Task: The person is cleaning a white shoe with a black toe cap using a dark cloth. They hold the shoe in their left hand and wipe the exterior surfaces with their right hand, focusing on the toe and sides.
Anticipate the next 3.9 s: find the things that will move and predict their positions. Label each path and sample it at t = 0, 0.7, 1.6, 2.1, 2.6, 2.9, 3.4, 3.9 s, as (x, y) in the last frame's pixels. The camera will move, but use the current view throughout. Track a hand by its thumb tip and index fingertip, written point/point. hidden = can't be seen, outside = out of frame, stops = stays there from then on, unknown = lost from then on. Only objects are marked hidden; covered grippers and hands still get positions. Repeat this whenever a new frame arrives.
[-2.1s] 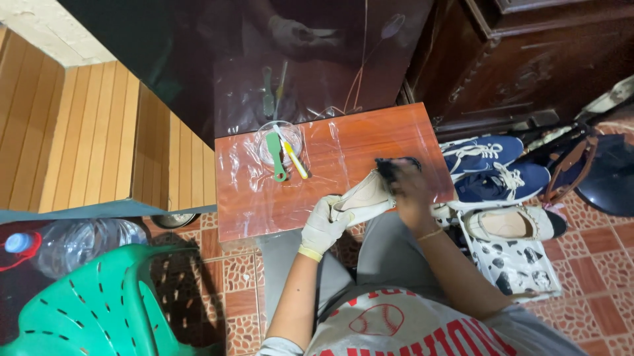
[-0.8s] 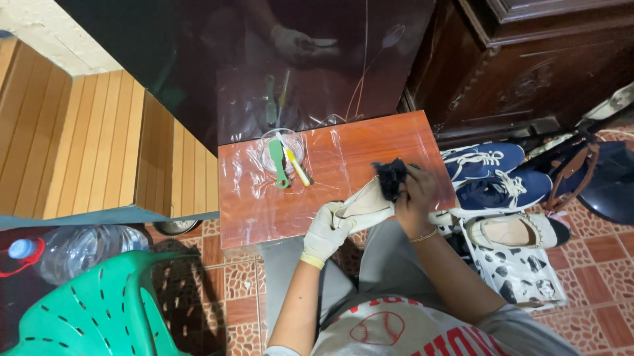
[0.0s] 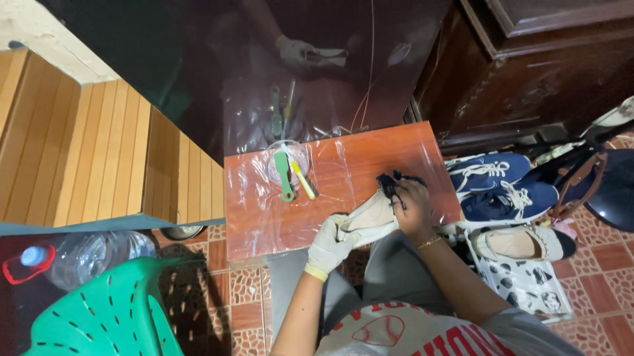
white shoe with black toe cap: (375, 215) (378, 212) (377, 210) (375, 213) (376, 210) (387, 202) stops
dark cloth: (390, 185) (388, 179) (386, 176) (370, 190) (378, 188) (368, 205) (354, 224) (358, 224)
right hand: (392, 195)/(395, 188) (392, 187)/(391, 177) (393, 187)/(387, 180) (372, 199)/(368, 191) (380, 194)/(376, 184) (357, 226)/(346, 215) (345, 240)/(335, 226) (357, 238)/(352, 223)

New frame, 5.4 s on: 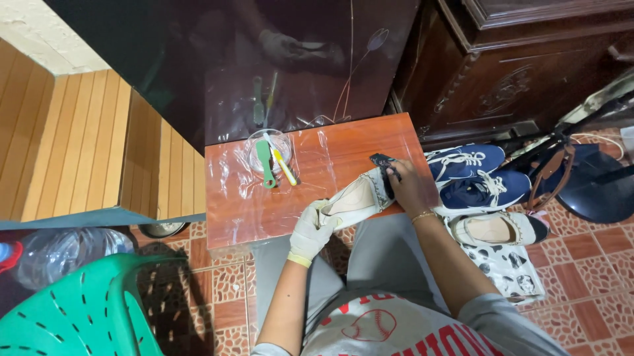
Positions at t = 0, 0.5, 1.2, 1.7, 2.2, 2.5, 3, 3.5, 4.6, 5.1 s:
white shoe with black toe cap: (359, 198) (366, 197) (357, 179) (358, 185) (356, 195) (357, 199) (357, 192) (363, 184) (354, 180) (345, 175)
dark cloth: (385, 168) (400, 161) (339, 197) (333, 208) (382, 167) (388, 176) (362, 165) (327, 205) (370, 144) (364, 142)
left hand: (338, 221)/(327, 204) (354, 234)/(343, 203) (340, 228)/(324, 210) (335, 232)/(322, 211) (350, 224)/(328, 202) (346, 234)/(335, 203) (335, 215)/(338, 200) (330, 211)/(299, 191) (333, 217)/(319, 192) (332, 213)/(311, 184)
right hand: (386, 169)/(389, 162) (401, 163)/(405, 156) (342, 212)/(332, 205) (334, 224)/(328, 219) (383, 175)/(382, 169) (389, 184)/(385, 175) (370, 176)/(367, 170) (330, 218)/(321, 208) (373, 151)/(372, 142) (369, 142)/(369, 139)

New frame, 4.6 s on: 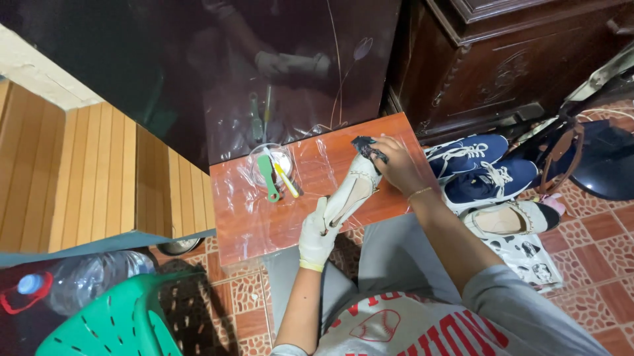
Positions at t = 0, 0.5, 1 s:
dark cloth: (368, 148) (363, 145) (373, 163)
left hand: (339, 224)/(322, 200) (337, 219)/(314, 193) (332, 214)/(310, 189)
right hand: (371, 155)/(369, 146) (367, 145)/(368, 141) (371, 170)/(371, 158)

